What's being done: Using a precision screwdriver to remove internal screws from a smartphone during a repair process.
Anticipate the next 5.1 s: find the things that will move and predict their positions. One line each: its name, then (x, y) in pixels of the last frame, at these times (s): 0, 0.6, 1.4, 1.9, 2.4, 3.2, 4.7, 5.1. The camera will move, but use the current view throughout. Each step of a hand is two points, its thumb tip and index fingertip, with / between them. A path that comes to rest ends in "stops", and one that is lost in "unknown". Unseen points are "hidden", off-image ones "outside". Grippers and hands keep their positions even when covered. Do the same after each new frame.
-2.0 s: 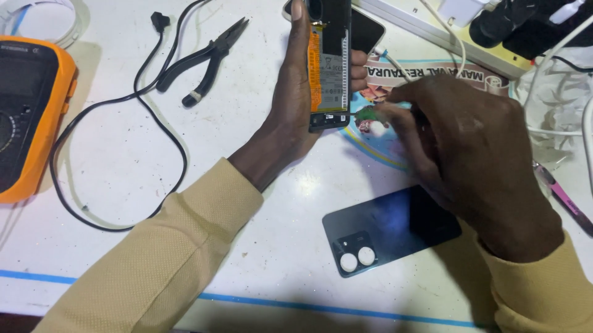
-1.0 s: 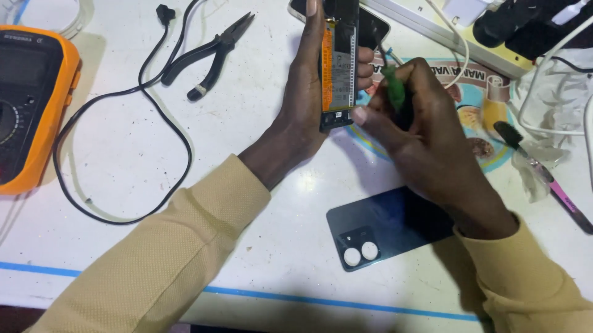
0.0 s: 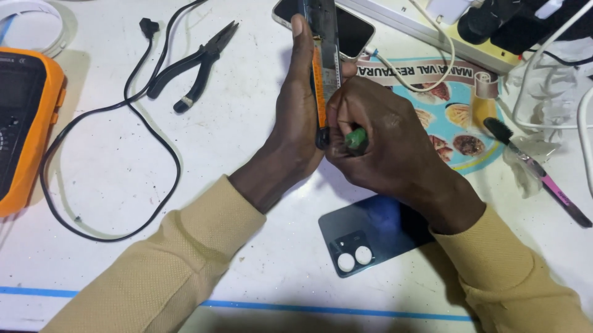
opened smartphone with exposed battery: (326, 65) (351, 15) (334, 70) (330, 66) (337, 19) (327, 72) (314, 54) (315, 58)
green and black precision screwdriver: (357, 140) (395, 94) (361, 156) (404, 104) (392, 100) (394, 111) (356, 128) (357, 127)
left hand: (296, 27)/(361, 74) (340, 46)/outside (302, 34)/(361, 62) (304, 30)/(333, 20) (321, 41)/(328, 0) (291, 34)/(349, 44) (280, 11)/(343, 41) (282, 13)/(346, 51)
right hand: (331, 126)/(355, 135) (339, 128)/(380, 125) (340, 136)/(351, 148) (333, 129)/(378, 129) (339, 124)/(372, 129) (343, 130)/(355, 121) (365, 126)/(360, 118) (364, 123)/(360, 118)

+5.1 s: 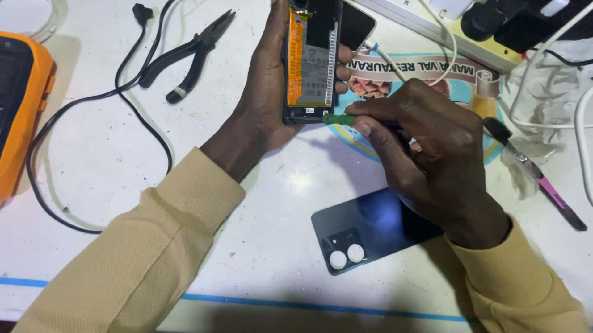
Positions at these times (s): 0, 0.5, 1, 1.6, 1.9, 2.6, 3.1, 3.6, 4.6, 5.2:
green and black precision screwdriver: (352, 120) (355, 121) (354, 120) (354, 128) (346, 122) (339, 120) (342, 121) (363, 122) (371, 123) (405, 108)
left hand: outside/(345, 42) (280, 1)/(348, 42) (284, 2)/(349, 40) outside/(337, 40) outside/(344, 51) outside/(330, 33) outside/(339, 44) outside/(336, 33) outside/(339, 30) outside/(330, 31)
right hand: (359, 117)/(356, 111) (363, 117)/(359, 114) (362, 115)/(358, 112) (351, 123)/(375, 126) (354, 111)/(343, 120) (361, 115)/(349, 119) (384, 125)/(345, 121) (372, 113)/(377, 107) (382, 114)/(383, 112) (402, 121)/(410, 97)

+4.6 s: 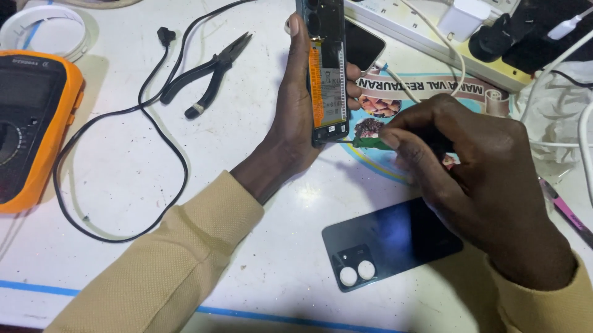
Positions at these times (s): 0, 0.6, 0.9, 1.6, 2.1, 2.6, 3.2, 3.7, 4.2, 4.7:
opened smartphone with exposed battery: (327, 68) (323, 66) (322, 82) (342, 99) (344, 107) (324, 67) (324, 67) (324, 68) (325, 68) (331, 73)
green and black precision screwdriver: (382, 143) (415, 128) (426, 139) (435, 137) (434, 129) (407, 104) (378, 135) (371, 140) stops
left hand: (289, 26)/(351, 55) (291, 21)/(343, 57) (313, 23)/(373, 81) (343, 44)/(392, 109) (364, 62)/(380, 130) (285, 28)/(362, 45) (284, 32)/(356, 54) (286, 33)/(361, 63) (287, 33)/(362, 63) (292, 34)/(365, 43)
right hand: (393, 136)/(394, 133) (412, 141)/(420, 118) (403, 151)/(404, 136) (410, 142)/(413, 134) (425, 140)/(420, 113) (418, 101)/(418, 95) (384, 138)/(382, 129) (370, 141)/(376, 137) (368, 143)/(375, 138) (384, 135)/(373, 135)

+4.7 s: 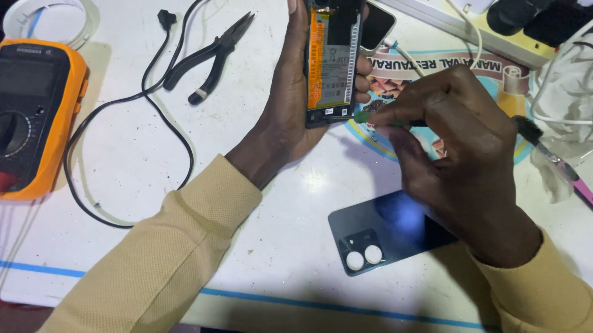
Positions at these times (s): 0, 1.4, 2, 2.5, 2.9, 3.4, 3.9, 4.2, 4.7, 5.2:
opened smartphone with exposed battery: (334, 50) (330, 51) (328, 51) (328, 51) (328, 53) (326, 50) (343, 52) (347, 60) (355, 84) (320, 48)
green and black precision screwdriver: (378, 118) (385, 124) (393, 120) (396, 123) (395, 119) (425, 102) (444, 91) (447, 93) (455, 83) (394, 101)
left hand: (291, 7)/(370, 16) (283, 10)/(369, 25) (279, 11)/(365, 25) (278, 11)/(364, 24) (279, 11)/(365, 27) (277, 8)/(364, 27) outside/(393, 48) (312, 3)/(394, 60) (352, 27)/(386, 113) outside/(368, 30)
right hand: (390, 115)/(378, 115) (389, 119)/(394, 115) (398, 126)/(389, 116) (412, 110)/(405, 112) (392, 122)/(394, 115) (420, 110)/(443, 91) (452, 90)/(450, 78) (455, 90)/(453, 82) (467, 81)/(461, 74) (404, 106)/(402, 96)

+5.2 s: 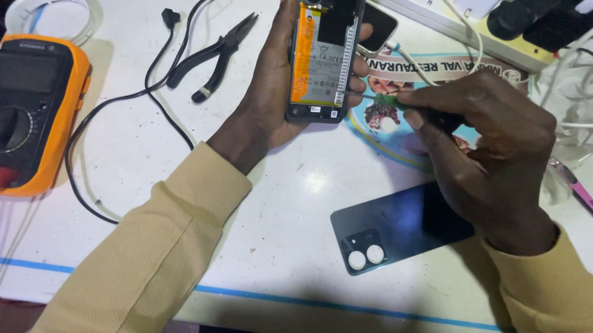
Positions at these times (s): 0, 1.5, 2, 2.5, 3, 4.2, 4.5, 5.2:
green and black precision screwdriver: (398, 102) (376, 119) (390, 115) (389, 113) (402, 111) (403, 114) (405, 114) (464, 95)
left hand: outside/(373, 31) (280, 15)/(357, 48) (281, 6)/(362, 51) (283, 7)/(363, 50) (283, 8)/(363, 51) (288, 11)/(365, 53) (287, 14)/(365, 51) outside/(381, 55)
right hand: (408, 107)/(407, 97) (377, 118)/(381, 116) (403, 102)/(427, 141) (395, 112)/(397, 109) (400, 121)/(404, 98) (417, 131)/(405, 103) (413, 129)/(402, 102) (454, 98)/(467, 82)

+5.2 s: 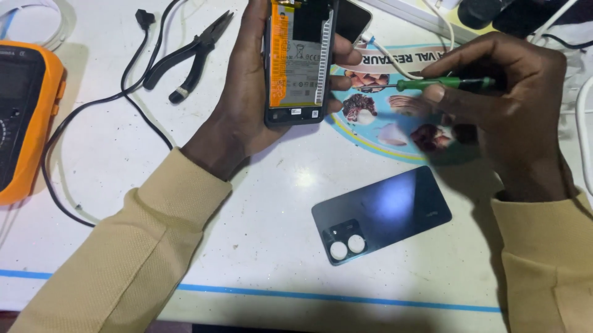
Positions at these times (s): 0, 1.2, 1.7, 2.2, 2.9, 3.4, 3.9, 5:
opened smartphone with exposed battery: (301, 48) (321, 76) (320, 74) (283, 40) (284, 42) (283, 43) (288, 46) (293, 47)
green and black precision screwdriver: (434, 83) (443, 53) (444, 49) (359, 112) (361, 113) (361, 113) (356, 112) (362, 111)
left hand: outside/(347, 47) (312, 23)/(354, 117) (305, 10)/(362, 70) outside/(333, 24) outside/(332, 28) outside/(329, 29) (246, 2)/(327, 33) (249, 7)/(326, 32)
right hand: (424, 87)/(436, 71) (449, 48)/(461, 47) (455, 41)/(461, 43) (362, 108)/(366, 105) (360, 110)/(366, 111) (362, 110)/(367, 109) (355, 111)/(364, 111) (360, 110)/(362, 104)

